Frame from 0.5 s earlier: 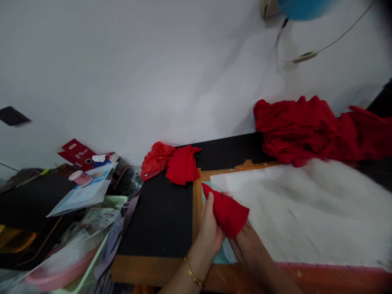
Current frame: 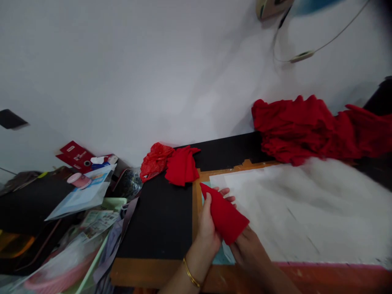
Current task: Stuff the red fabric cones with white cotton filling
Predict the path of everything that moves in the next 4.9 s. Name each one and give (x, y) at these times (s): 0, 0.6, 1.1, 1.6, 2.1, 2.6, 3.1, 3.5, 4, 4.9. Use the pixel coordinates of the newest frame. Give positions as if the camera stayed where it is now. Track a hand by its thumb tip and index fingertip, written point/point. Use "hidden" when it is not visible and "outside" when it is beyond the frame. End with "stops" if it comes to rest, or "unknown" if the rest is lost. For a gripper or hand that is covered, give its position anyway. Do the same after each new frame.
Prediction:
red fabric cone with white stuffing: (226, 217) (229, 216) (231, 216) (233, 218) (231, 212) (217, 207) (229, 203) (234, 211) (230, 212) (225, 273)
left hand: (208, 192)/(217, 190) (215, 197)/(225, 196) (217, 197)/(224, 192) (227, 204)/(236, 203) (218, 194)/(225, 192) (201, 186)/(213, 191) (224, 198)/(220, 188) (226, 204)/(228, 199) (232, 208)/(229, 204) (214, 261)/(213, 249)
right hand: (231, 234)/(221, 219) (229, 233)/(222, 209) (233, 229)/(223, 209) (233, 233)/(222, 227) (231, 224)/(221, 208) (237, 208)/(233, 196) (239, 207)/(235, 191) (241, 205)/(236, 201) (237, 214)/(231, 205) (239, 286)/(226, 249)

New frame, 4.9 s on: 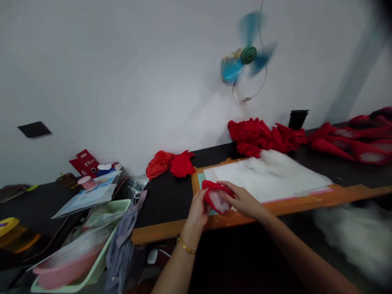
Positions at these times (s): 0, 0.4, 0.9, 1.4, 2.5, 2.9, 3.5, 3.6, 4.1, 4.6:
red fabric cone with white stuffing: (217, 195) (219, 203) (220, 201) (222, 193) (218, 182) (220, 183) (222, 179) (220, 180) (213, 176) (215, 178)
left hand: (211, 188)/(210, 190) (216, 194)/(216, 194) (218, 201)/(216, 203) (216, 191)/(215, 195) (213, 175)/(214, 176) (217, 176)/(217, 181) (214, 172)/(214, 173) (218, 172)/(215, 173) (203, 169)/(209, 171) (206, 169)/(210, 171)
right hand: (224, 195)/(216, 184) (223, 203)/(217, 194) (228, 199)/(220, 190) (228, 192)/(224, 185) (221, 177)/(216, 175) (222, 179)/(218, 179) (226, 179)/(222, 175) (224, 178)/(221, 172) (220, 190)/(213, 185) (220, 187)/(215, 177)

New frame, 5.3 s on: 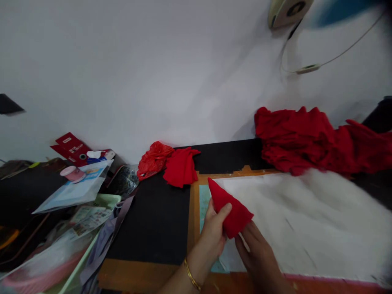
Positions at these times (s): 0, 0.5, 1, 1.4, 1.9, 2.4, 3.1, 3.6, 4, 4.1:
red fabric cone with white stuffing: (230, 209) (226, 205) (228, 213) (231, 216) (230, 211) (230, 219) (232, 224) (222, 216) (227, 222) (229, 222)
left hand: (228, 203)/(222, 194) (214, 195)/(218, 192) (217, 196)/(226, 201) (224, 205)/(232, 206) (235, 227)/(216, 196) (217, 201)/(223, 197) (221, 198)/(227, 203) (208, 196)/(221, 199) (216, 204)/(225, 205) (217, 203)/(227, 205)
right hand: (241, 234)/(232, 221) (255, 224)/(247, 213) (239, 228)/(231, 221) (243, 220)/(237, 224) (243, 224)/(241, 230) (242, 228)/(239, 235) (236, 234)/(228, 235) (235, 233)/(231, 221) (244, 216)/(241, 213) (241, 218)/(240, 208)

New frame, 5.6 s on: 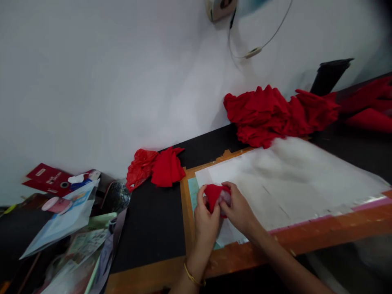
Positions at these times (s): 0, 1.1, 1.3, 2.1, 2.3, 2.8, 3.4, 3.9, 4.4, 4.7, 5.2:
left hand: (216, 201)/(210, 188) (214, 200)/(214, 187) (211, 200)/(214, 188) (211, 203)/(213, 194) (213, 207)/(215, 197) (207, 208)/(213, 191) (210, 196)/(206, 187) (213, 202)/(202, 185) (209, 206)/(202, 187) (214, 217)/(203, 196) (199, 187)/(204, 186)
right hand: (223, 199)/(222, 184) (225, 197)/(219, 193) (225, 200)/(216, 194) (224, 204)/(218, 195) (225, 202)/(221, 193) (226, 203)/(220, 194) (229, 198)/(226, 192) (223, 199)/(222, 196) (223, 196)/(221, 196) (230, 201)/(228, 199) (227, 210)/(222, 201)

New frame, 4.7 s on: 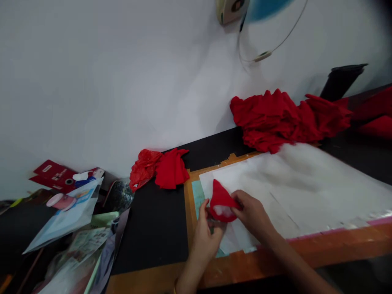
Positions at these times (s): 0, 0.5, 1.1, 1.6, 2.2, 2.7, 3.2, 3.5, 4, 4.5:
red fabric cone with white stuffing: (223, 203) (214, 203) (223, 198) (214, 203) (208, 203) (225, 219) (213, 198) (219, 203) stops
left hand: (218, 223)/(208, 200) (204, 191)/(208, 189) (222, 202)/(215, 189) (208, 193)/(211, 190) (209, 195)/(209, 194) (224, 204)/(227, 201) (210, 193)/(211, 188) (211, 195)/(212, 189) (214, 197)/(214, 192) (220, 201)/(219, 197)
right hand: (236, 207)/(233, 204) (233, 216)/(229, 207) (226, 214)/(223, 209) (223, 208)/(219, 208) (225, 213)/(224, 216) (216, 192)/(219, 200) (229, 222)/(218, 211) (226, 226)/(212, 213) (230, 230)/(216, 218) (231, 233)/(221, 225)

